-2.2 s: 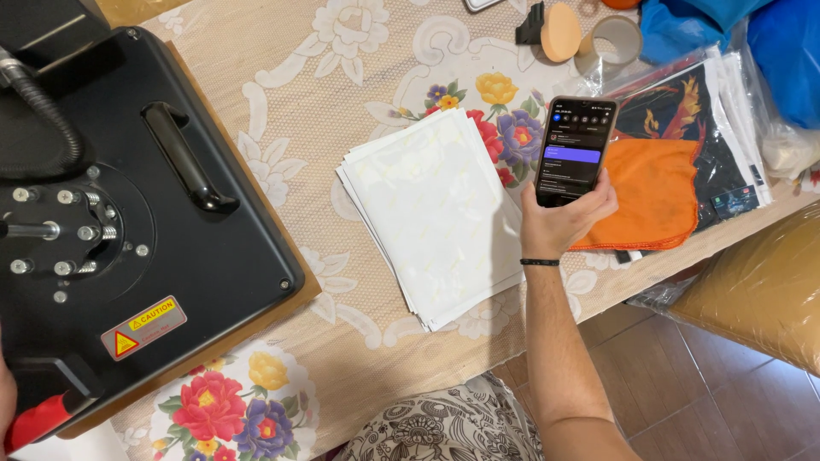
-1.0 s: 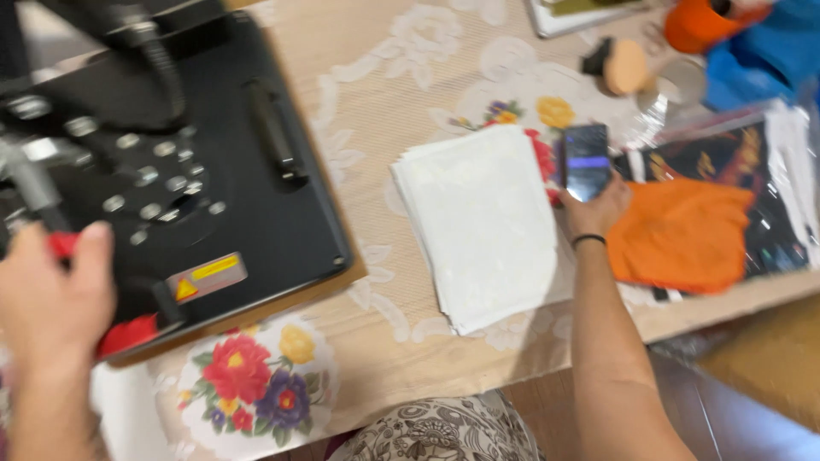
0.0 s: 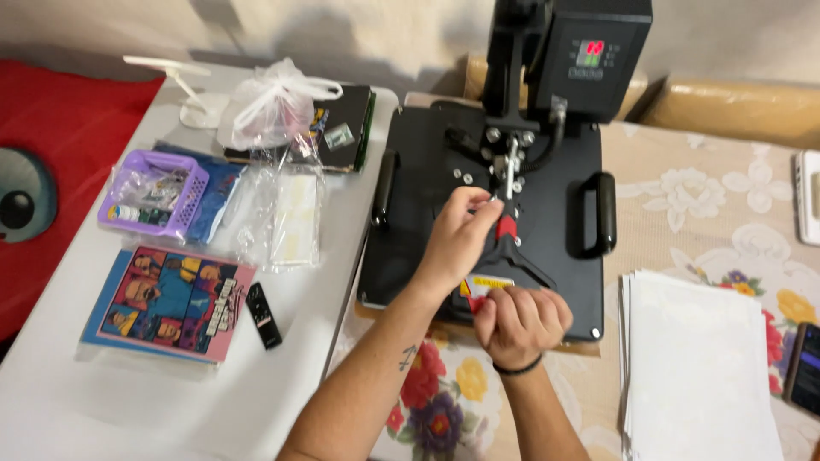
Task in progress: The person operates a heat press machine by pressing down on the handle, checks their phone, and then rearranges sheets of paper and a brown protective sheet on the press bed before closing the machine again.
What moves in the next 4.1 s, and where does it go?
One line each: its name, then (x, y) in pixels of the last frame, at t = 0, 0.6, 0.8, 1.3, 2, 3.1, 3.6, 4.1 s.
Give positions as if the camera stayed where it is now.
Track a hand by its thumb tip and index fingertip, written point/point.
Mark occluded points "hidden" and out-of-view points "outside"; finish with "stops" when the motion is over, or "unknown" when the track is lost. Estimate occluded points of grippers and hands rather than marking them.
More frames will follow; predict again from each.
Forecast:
black swing-away heat press: (487, 205) (473, 218) (474, 214) (481, 213) (479, 221) (548, 215) (601, 185) (617, 160)
brown protective sheet: (459, 332) (459, 332) (459, 332) (459, 332) (459, 332) (402, 249) (445, 254) (455, 253)
left hand: (499, 203)/(484, 200) (396, 183)/(378, 167) (396, 184)/(379, 166) (400, 176)/(384, 160) (393, 167)/(375, 156) (361, 294)/(357, 290) (354, 298)/(352, 297) (360, 299)/(358, 297)
right hand: (487, 301)/(491, 296) (515, 285)/(498, 289) (532, 256)/(513, 262) outside (612, 196)/(641, 183) (659, 163)/(671, 152) (671, 84)/(674, 76) (729, 86)/(746, 68)

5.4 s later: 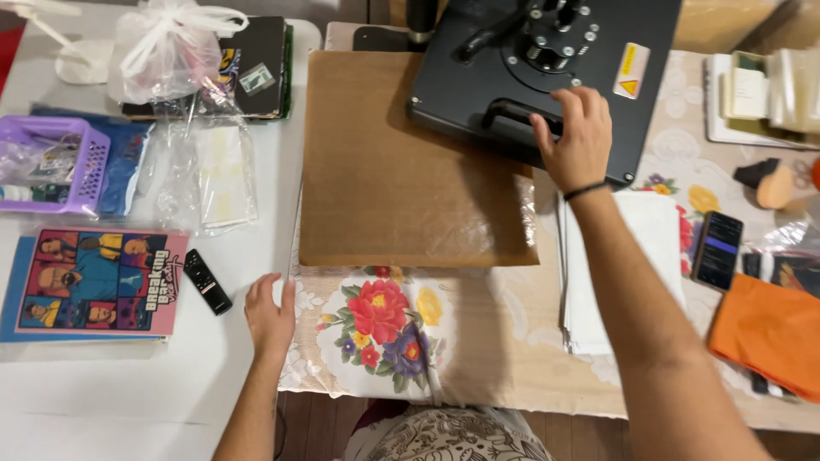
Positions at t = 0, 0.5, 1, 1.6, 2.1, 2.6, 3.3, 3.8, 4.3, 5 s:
black swing-away heat press: (551, 54) (527, 93) stops
brown protective sheet: (410, 173) (410, 170) (402, 173) (403, 178) (406, 158) (449, 214) (425, 297) stops
left hand: (288, 283)/(280, 278) (307, 246)/(305, 250) (299, 235)/(291, 240) (288, 255)/(293, 243) (222, 174)/(218, 172) (148, 120)/(127, 107) (297, 315)/(307, 310) (312, 326)/(323, 324) (346, 224)/(349, 234) (355, 214)/(355, 222)
right hand: (535, 119)/(553, 103) (540, 248)/(539, 257) (553, 246)/(555, 250) (525, 267)/(524, 267) (618, 183)/(625, 194) unknown

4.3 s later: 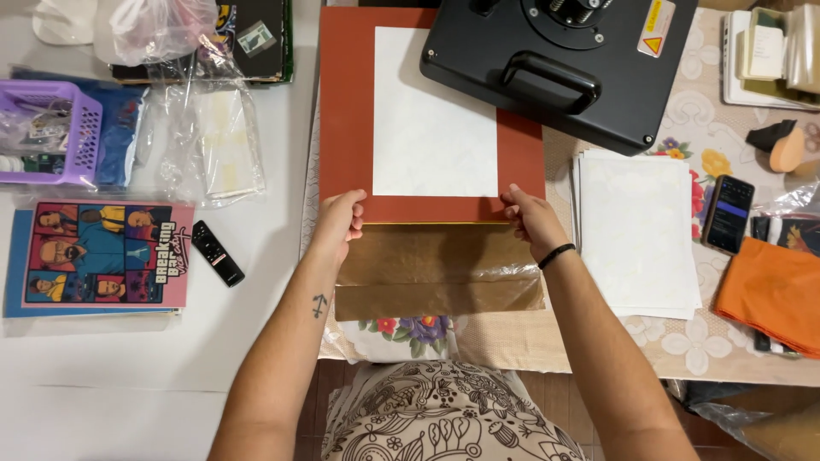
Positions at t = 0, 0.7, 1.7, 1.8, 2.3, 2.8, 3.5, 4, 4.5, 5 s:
white paper sheet: (433, 122) (435, 120) (315, 256) (261, 304) outside outside outside hidden hidden hidden
white paper sheet: (637, 233) (637, 233) (637, 233) (637, 233) (637, 233) (637, 233) (637, 233) (637, 233) (643, 226) (653, 228)
left hand: (364, 191)/(366, 201) (372, 180)/(372, 189) (283, 353)/(282, 345) (265, 407)/(264, 401) outside outside (284, 399)/(291, 390) (592, 279)/(575, 267) (601, 250)/(570, 240) (619, 243)/(597, 235)
right hand: (512, 185)/(505, 197) (511, 183)/(502, 195) (376, 222)/(379, 230) (319, 261)/(324, 258) outside/(167, 456) outside/(172, 449) (425, 265)/(420, 258) (658, 284)/(675, 274) (646, 248)/(677, 247) (653, 250)/(676, 250)

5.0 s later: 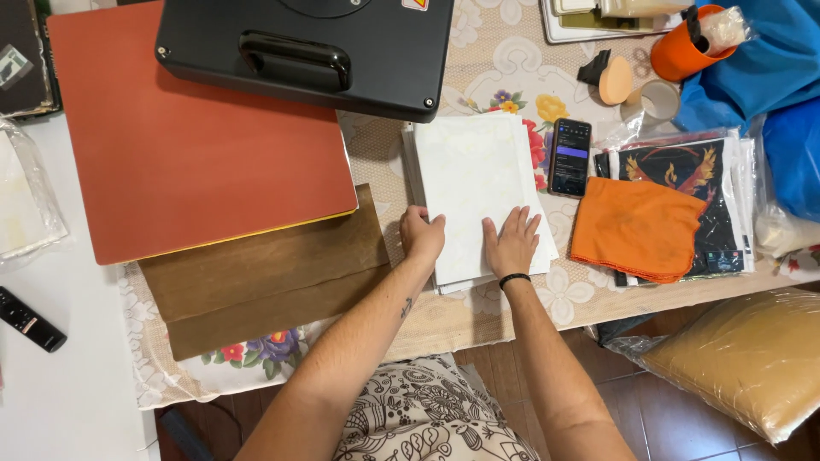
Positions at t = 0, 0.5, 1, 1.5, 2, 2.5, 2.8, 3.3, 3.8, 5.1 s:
brown protective sheet: (263, 279) (263, 279) (263, 279) (263, 279) (263, 279) (263, 279) (263, 279) (276, 282) (285, 275) (249, 236)
white paper sheet: (477, 196) (501, 215) (53, 233) (38, 178) (52, 139) (51, 119) (15, 122) outside stops
left hand: (446, 218)/(430, 214) (477, 244)/(468, 219) (95, 289)/(79, 270) (86, 221)/(60, 208) (108, 177)/(84, 163) (148, 161)/(111, 138) (159, 172)/(110, 144) (219, 313)/(216, 290) (208, 318)/(216, 297) (52, 169)/(43, 162)
right hand: (487, 217)/(517, 210) (571, 215)/(566, 213) (272, 211)/(272, 182) (223, 187)/(226, 171) (255, 169)/(262, 154) (281, 156)/(290, 141) (280, 157)/(290, 144) (334, 280)/(327, 264) (379, 260)/(368, 249) (379, 177)/(391, 165)

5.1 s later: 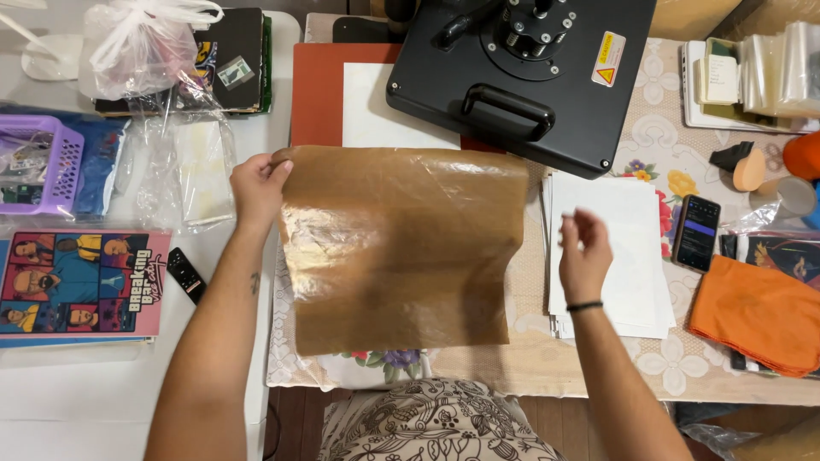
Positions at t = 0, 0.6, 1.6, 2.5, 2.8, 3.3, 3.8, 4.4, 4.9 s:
brown protective sheet: (400, 250) (402, 248) (411, 240) (389, 162) (391, 161) (387, 157) (381, 154) stops
left hand: (291, 165)/(284, 158) (296, 161)/(292, 160) (294, 119)/(292, 119) (297, 48)/(292, 47) (298, 46)/(292, 43) (292, 62)/(285, 56) (289, 56)/(274, 49) (370, 210)/(366, 199) (511, 115)/(487, 126)
right hand: (565, 223)/(574, 215) (490, 326)/(506, 333) (546, 340)/(540, 335) (524, 244)/(525, 245) (521, 233)/(522, 237) (520, 233)/(516, 240) (532, 225)/(534, 230) (549, 110)/(548, 102) (532, 125)/(529, 124)

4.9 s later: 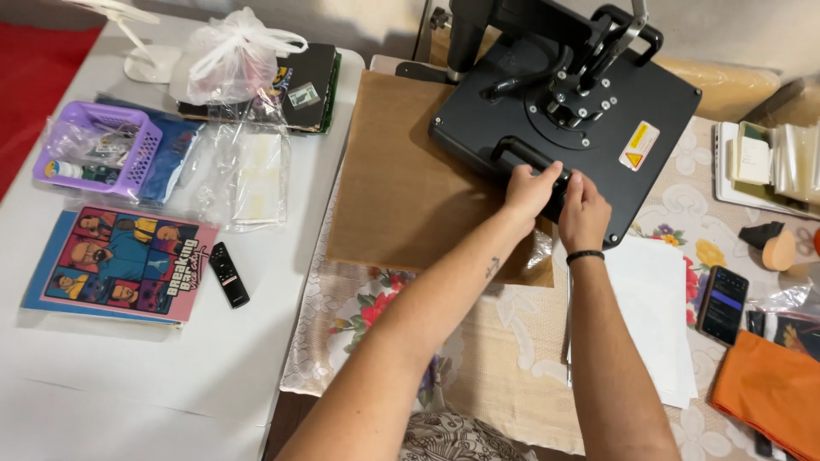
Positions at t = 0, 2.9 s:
black swing-away heat press: (570, 113) (454, 163)
left hand: (559, 162)/(533, 170) (362, 129)/(353, 124)

